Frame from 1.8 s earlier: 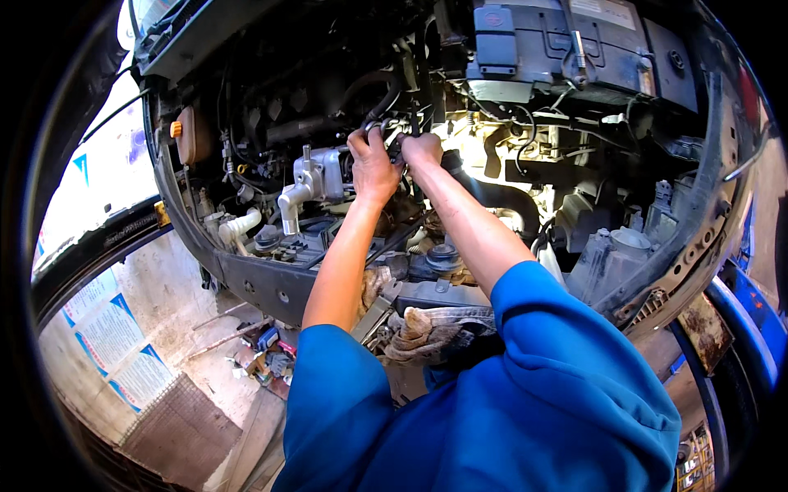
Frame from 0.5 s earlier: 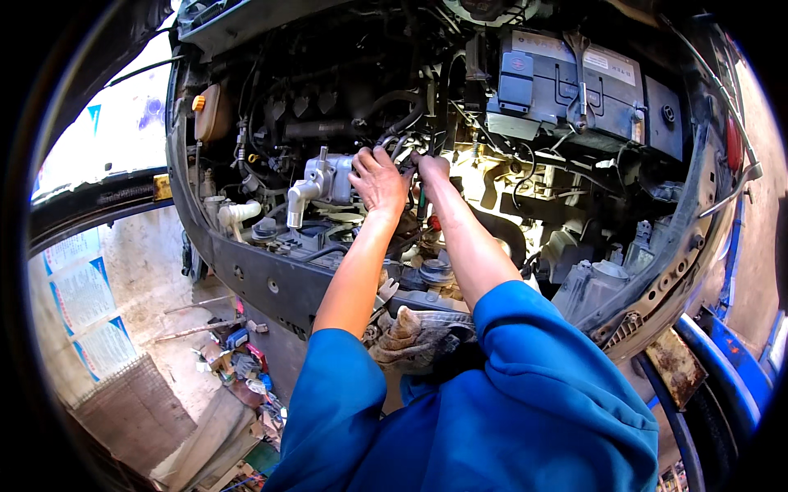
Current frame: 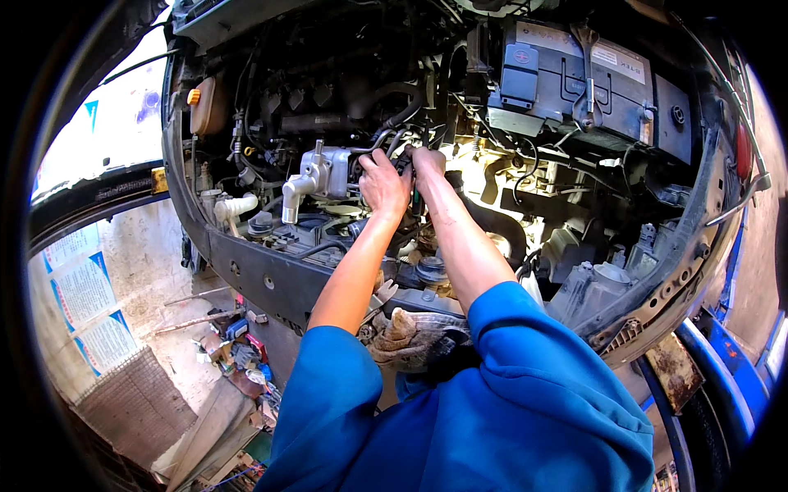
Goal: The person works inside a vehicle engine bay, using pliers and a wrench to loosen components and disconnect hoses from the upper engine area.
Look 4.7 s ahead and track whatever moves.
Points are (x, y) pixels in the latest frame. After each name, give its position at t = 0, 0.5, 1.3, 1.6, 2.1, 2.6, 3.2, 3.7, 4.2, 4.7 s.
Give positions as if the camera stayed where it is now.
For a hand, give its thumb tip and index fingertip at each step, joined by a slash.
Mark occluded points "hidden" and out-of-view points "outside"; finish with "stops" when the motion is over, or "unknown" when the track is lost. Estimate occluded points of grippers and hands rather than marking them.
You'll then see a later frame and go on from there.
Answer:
green-handled long-nose pliers: (417, 184) (421, 182) (426, 177) (452, 186) (433, 343) (440, 344) (448, 345) stops
flat metal forked pry tool: (376, 304) (376, 304) (376, 304) (376, 304) (376, 304) (376, 304) (410, 298) (445, 177) (433, 167) (440, 161)
left hand: (406, 170)/(379, 157) (409, 164)/(387, 151) (418, 156)/(394, 144) (417, 158)/(390, 148) (417, 155)/(389, 139) (414, 159)/(390, 144) (414, 161)/(390, 146) stops
right hand: (409, 150)/(413, 157) (411, 145)/(419, 156) (418, 136)/(422, 145) (441, 190)/(444, 190) (461, 358)/(435, 330) (403, 334)/(378, 310) (487, 281)/(480, 275) (474, 190)/(488, 190) (476, 189)/(472, 182) (489, 174)/(481, 168)

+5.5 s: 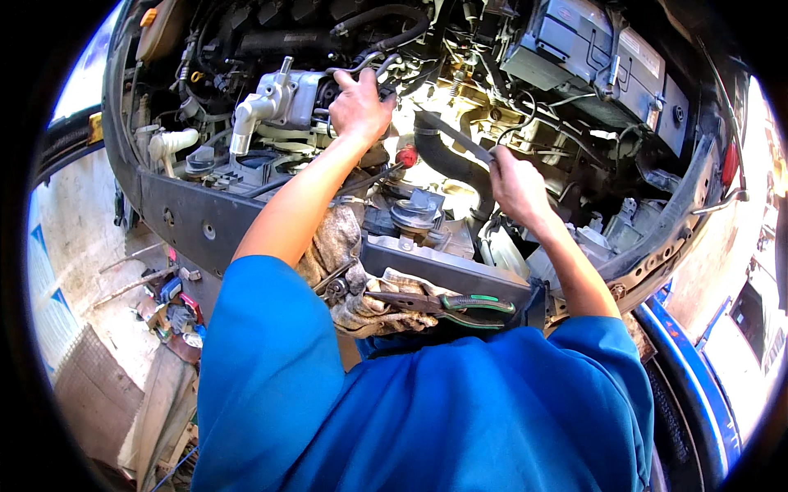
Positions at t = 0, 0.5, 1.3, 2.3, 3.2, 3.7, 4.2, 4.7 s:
flat metal forked pry tool: (458, 138) (441, 133) (455, 116) (430, 106) (431, 98) (502, 88) (628, 90) (636, 93)
right hand: (494, 165)/(499, 164) (476, 162)/(480, 156) (491, 145)/(493, 142) (476, 142)/(475, 133) (479, 124)/(471, 110) (537, 149)/(537, 141) (618, 122)/(618, 117) (489, 138)/(490, 135)

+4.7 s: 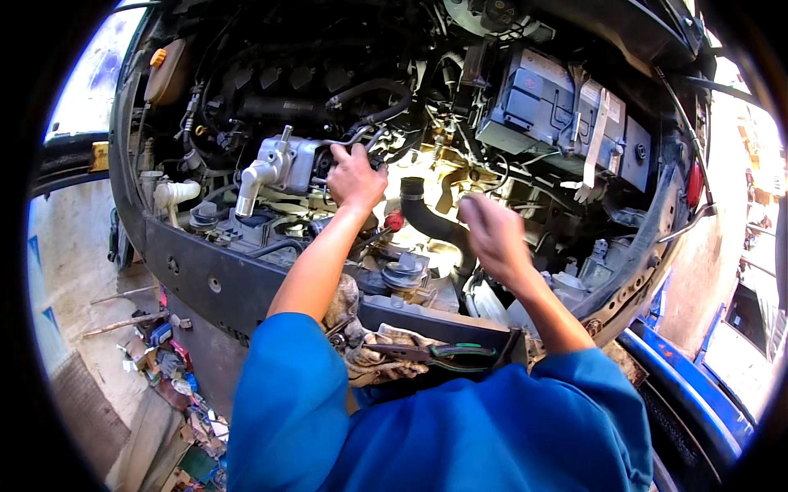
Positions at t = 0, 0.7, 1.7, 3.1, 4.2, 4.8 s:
right hand: (465, 205)/(466, 201) (379, 151)/(381, 160) (437, 182)/(443, 190) (408, 129)/(411, 120) (419, 143)/(426, 141) (388, 125)/(389, 130)

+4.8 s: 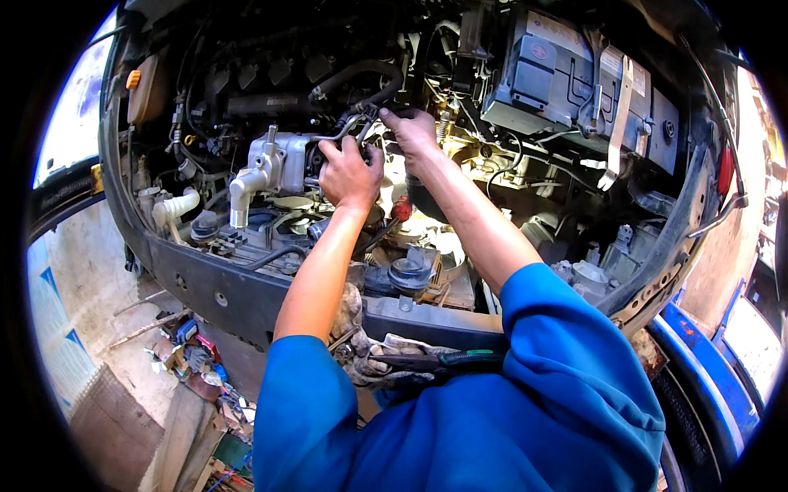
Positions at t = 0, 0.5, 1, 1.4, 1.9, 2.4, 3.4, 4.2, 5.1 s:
green-handled long-nose pliers: (438, 362) (438, 362) (438, 362) (438, 362) (440, 363) (415, 224) (386, 136) (384, 128) (374, 123)
left hand: (371, 147)/(350, 148) (374, 144)/(347, 141) (374, 131)/(351, 114) (321, 190)/(308, 185) (307, 319)/(302, 303) (408, 191)/(417, 205) (378, 127)/(367, 119) (373, 121)/(368, 109) (364, 113)/(365, 94)
right hand: (383, 108)/(385, 113) (469, 184)/(474, 181) (599, 157)/(631, 152) (569, 192)/(602, 172) (465, 359)/(463, 337) (406, 246)/(414, 241) (393, 131)/(378, 131) (392, 121)/(377, 124) (393, 119)/(380, 112)

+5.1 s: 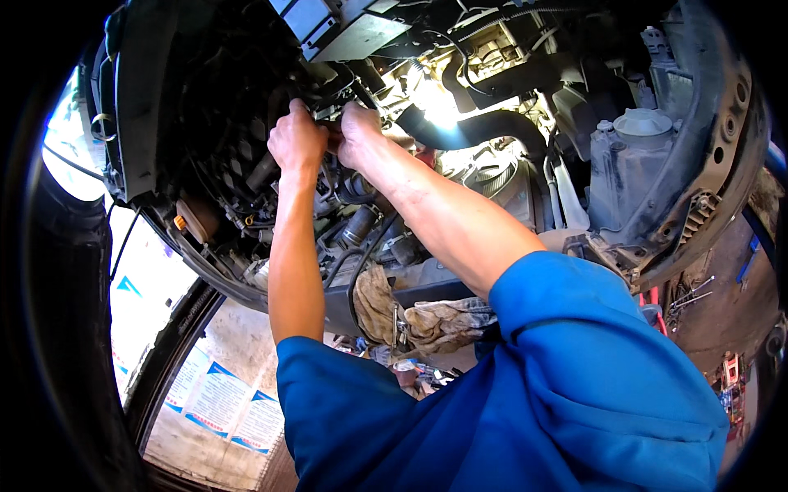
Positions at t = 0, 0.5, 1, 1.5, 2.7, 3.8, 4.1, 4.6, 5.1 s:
green-handled long-nose pliers: (335, 121) (323, 126) (335, 126) (328, 124) (327, 126) (332, 137) (336, 136) (328, 129) (332, 122)
left hand: (314, 127)/(301, 115) (309, 122)/(287, 120) (322, 128)/(307, 131) (309, 129)/(302, 128) (319, 130)/(309, 126) (336, 136)/(321, 139) (346, 151)/(329, 145) (317, 128)/(300, 126) (323, 130)/(303, 124)
right hand: (343, 106)/(332, 109) (336, 110)/(324, 109) (339, 108)/(330, 118) (338, 107)/(320, 110) (334, 112)/(320, 115) (342, 127)/(344, 130) (350, 135)/(337, 135) (336, 116)/(320, 120) (344, 100)/(313, 100)

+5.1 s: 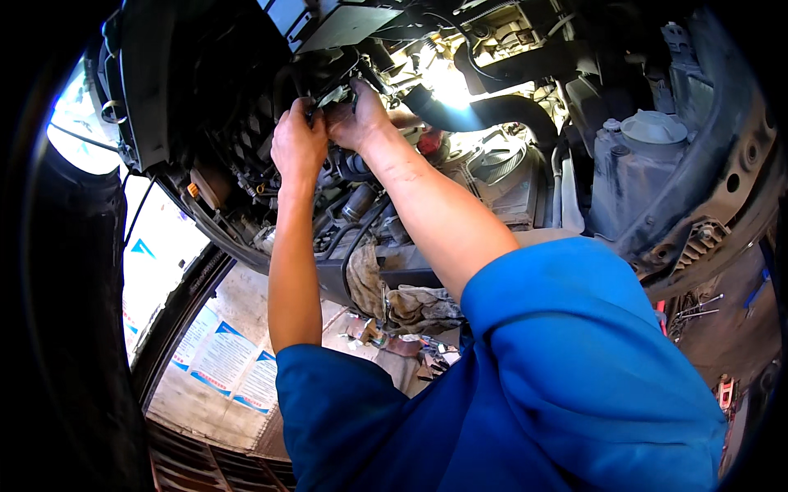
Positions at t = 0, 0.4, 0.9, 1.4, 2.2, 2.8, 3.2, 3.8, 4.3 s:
green-handled long-nose pliers: (337, 98) (331, 97) (333, 100) (332, 102) (338, 110) (343, 117) (341, 116) (344, 118) (352, 100)
left hand: (325, 108)/(306, 101) (309, 105)/(299, 105) (316, 109)/(307, 110) (313, 105)/(307, 101) (327, 99)/(302, 102) (336, 113)/(310, 103) (323, 124)/(314, 103) (324, 118)/(314, 99) (334, 104)/(324, 107)
right hand: (350, 76)/(318, 77) (340, 86)/(318, 97) (345, 86)/(327, 95) (340, 90)/(321, 94) (340, 96)/(329, 101) (345, 102)/(334, 107) (344, 103)/(332, 103) (348, 97)/(329, 97) (368, 81)/(364, 91)

